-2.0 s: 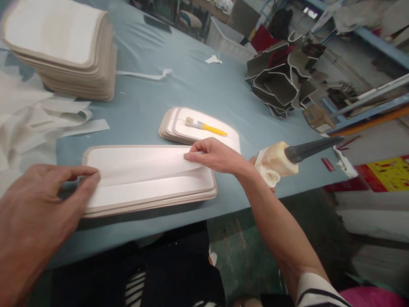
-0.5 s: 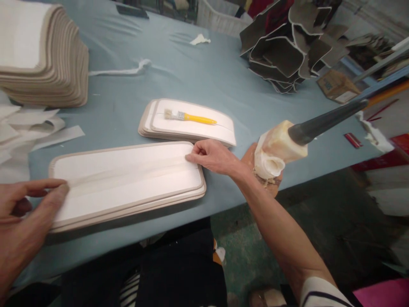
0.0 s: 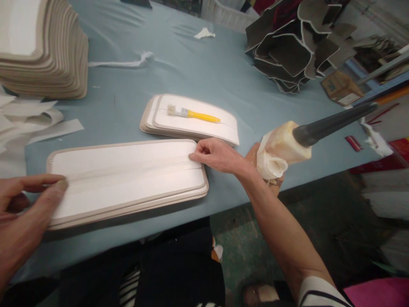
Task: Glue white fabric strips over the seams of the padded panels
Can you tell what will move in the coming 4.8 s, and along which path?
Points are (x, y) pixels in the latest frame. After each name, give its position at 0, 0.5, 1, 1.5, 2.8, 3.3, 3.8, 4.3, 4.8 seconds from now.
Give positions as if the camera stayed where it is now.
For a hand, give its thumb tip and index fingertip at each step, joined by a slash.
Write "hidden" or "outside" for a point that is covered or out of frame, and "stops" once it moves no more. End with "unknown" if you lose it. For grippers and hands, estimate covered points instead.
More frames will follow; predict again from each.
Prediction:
right hand: (191, 156)/(201, 161) (192, 158)/(200, 159) (188, 165)/(180, 166) (190, 170)/(180, 167) (188, 168)/(179, 166) (141, 152)/(142, 151) (133, 146)/(125, 138) (172, 148)/(165, 144) (171, 145)/(163, 143)

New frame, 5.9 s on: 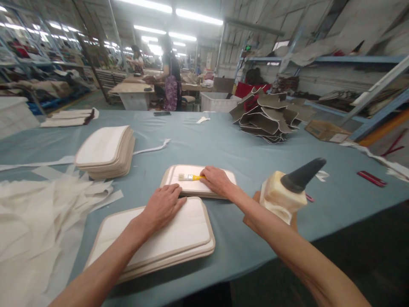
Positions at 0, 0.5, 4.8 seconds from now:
yellow-handled glue brush: (193, 177) (192, 177) (237, 190)
right hand: (202, 179)/(202, 177) (201, 177)/(198, 175) (247, 193)/(241, 191)

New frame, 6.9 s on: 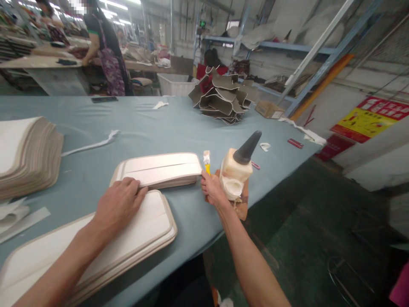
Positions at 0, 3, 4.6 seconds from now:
yellow-handled glue brush: (208, 165) (194, 218) (187, 173)
right hand: (201, 168)/(204, 178) (184, 225)/(190, 240) (189, 178)/(191, 177)

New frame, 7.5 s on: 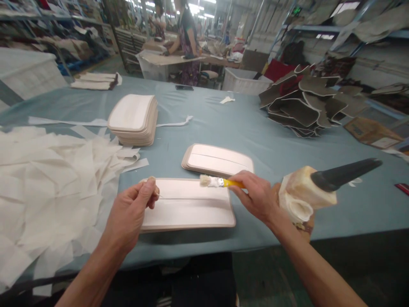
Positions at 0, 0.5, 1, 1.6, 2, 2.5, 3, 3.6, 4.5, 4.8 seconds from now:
yellow-handled glue brush: (222, 182) (232, 157) (232, 159) (232, 163) stops
small scrap of dried glue: (155, 189) (152, 228) (150, 236) outside hidden hidden hidden hidden hidden hidden
left hand: (157, 179)/(158, 197) (148, 215)/(139, 235) (127, 236)/(139, 244) outside unknown
right hand: (231, 185)/(231, 183) (237, 158)/(237, 159) (235, 160)/(235, 157) (187, 247)/(186, 243) unknown

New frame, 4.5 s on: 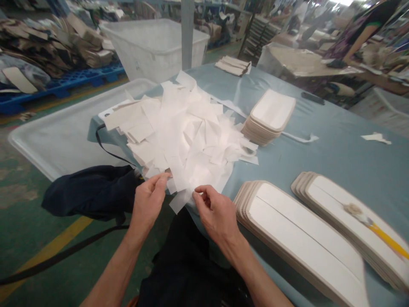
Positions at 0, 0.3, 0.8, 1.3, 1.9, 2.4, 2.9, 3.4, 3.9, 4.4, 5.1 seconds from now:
white fabric strip: (179, 171) (180, 171) (176, 172) (165, 187) (214, 247) (278, 247) (329, 241) (290, 210) (283, 208) (281, 207) (279, 206)
left hand: (167, 178)/(169, 180) (178, 171)/(177, 178) (164, 171)/(165, 176) (169, 174)/(167, 178) (201, 203)/(214, 216) (268, 252)/(276, 272) (298, 274)/(300, 268) (261, 218)/(270, 214) (257, 214)/(265, 210) (252, 206)/(256, 194) (258, 201)/(258, 186)
right hand: (195, 194)/(194, 194) (188, 188)/(187, 190) (180, 189)/(170, 207) (168, 220)/(163, 243) (223, 233)/(218, 217) (289, 260)/(268, 256) (334, 240)/(333, 259) (290, 206)/(300, 221) (283, 204)/(296, 220) (282, 204)/(296, 221) (280, 204)/(289, 217)

